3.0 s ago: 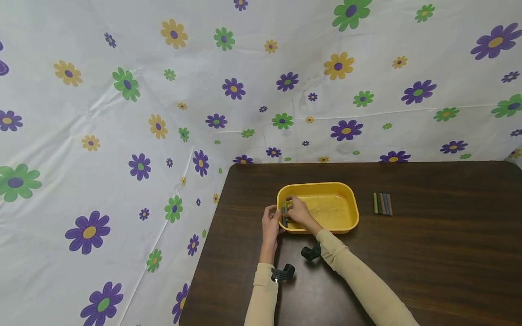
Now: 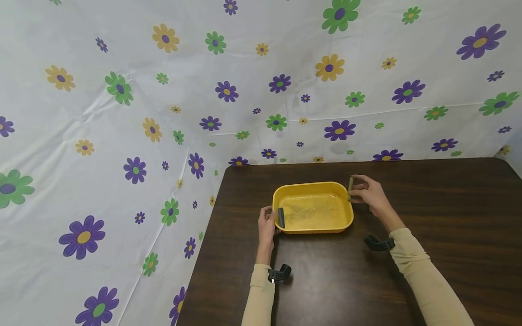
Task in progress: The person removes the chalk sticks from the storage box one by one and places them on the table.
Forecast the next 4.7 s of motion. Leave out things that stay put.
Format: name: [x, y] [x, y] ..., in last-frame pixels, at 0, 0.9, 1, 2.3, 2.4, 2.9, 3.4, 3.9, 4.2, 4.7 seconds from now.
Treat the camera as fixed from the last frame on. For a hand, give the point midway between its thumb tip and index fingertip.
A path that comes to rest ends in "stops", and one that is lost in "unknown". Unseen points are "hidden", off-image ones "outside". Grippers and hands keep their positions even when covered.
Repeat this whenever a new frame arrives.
yellow chalk stick: [351, 187] [375, 194] [377, 194] [386, 202] stops
right hand: [353, 184] [380, 190] [382, 190] [394, 198] [396, 197] [393, 191] [381, 187] [370, 187] [361, 188] [349, 189]

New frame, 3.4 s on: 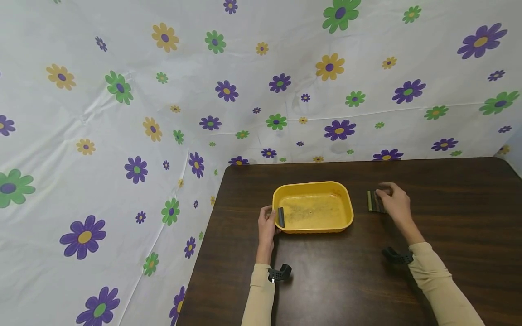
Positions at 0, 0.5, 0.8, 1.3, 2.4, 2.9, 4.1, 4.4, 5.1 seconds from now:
right hand: [381, 187] [370, 187] [361, 188] [349, 189] [309, 203] [297, 211] [283, 215] stops

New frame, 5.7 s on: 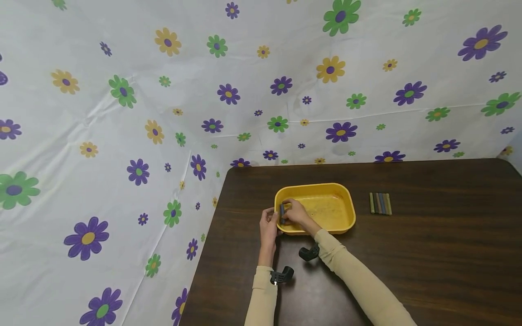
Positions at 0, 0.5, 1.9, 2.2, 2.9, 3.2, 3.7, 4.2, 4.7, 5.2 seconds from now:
blue chalk stick: [283, 213] [288, 210] [325, 190] [333, 189] [353, 188] [363, 190] [383, 194] [393, 201] stops
right hand: [282, 211] [288, 208] [327, 186] [335, 185] [355, 183] [365, 184] [384, 189] [398, 196] stops

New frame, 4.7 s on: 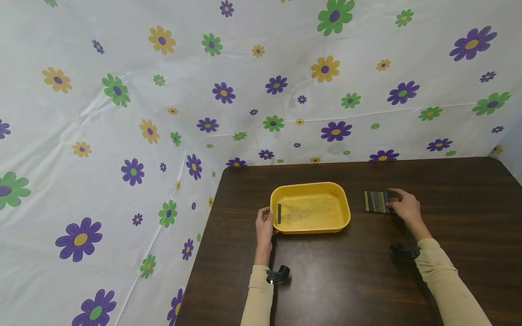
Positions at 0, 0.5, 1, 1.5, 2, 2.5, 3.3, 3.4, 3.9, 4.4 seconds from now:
right hand: [392, 198] [394, 197] [391, 189] [375, 186] [354, 188] [334, 191] [308, 202] [305, 203] [295, 205] [289, 208]

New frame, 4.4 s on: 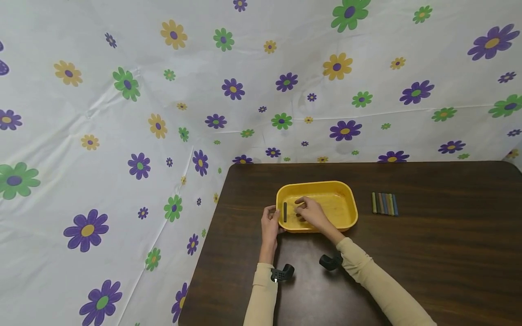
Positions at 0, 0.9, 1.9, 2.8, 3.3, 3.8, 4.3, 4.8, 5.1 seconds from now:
dark brown chalk stick: [285, 212] [285, 212] [283, 210] [290, 205] [310, 196] [327, 193] [347, 192] [368, 194] [380, 196]
right hand: [295, 207] [286, 207] [283, 208] [291, 203] [310, 192] [329, 189] [348, 188] [368, 190] [381, 192]

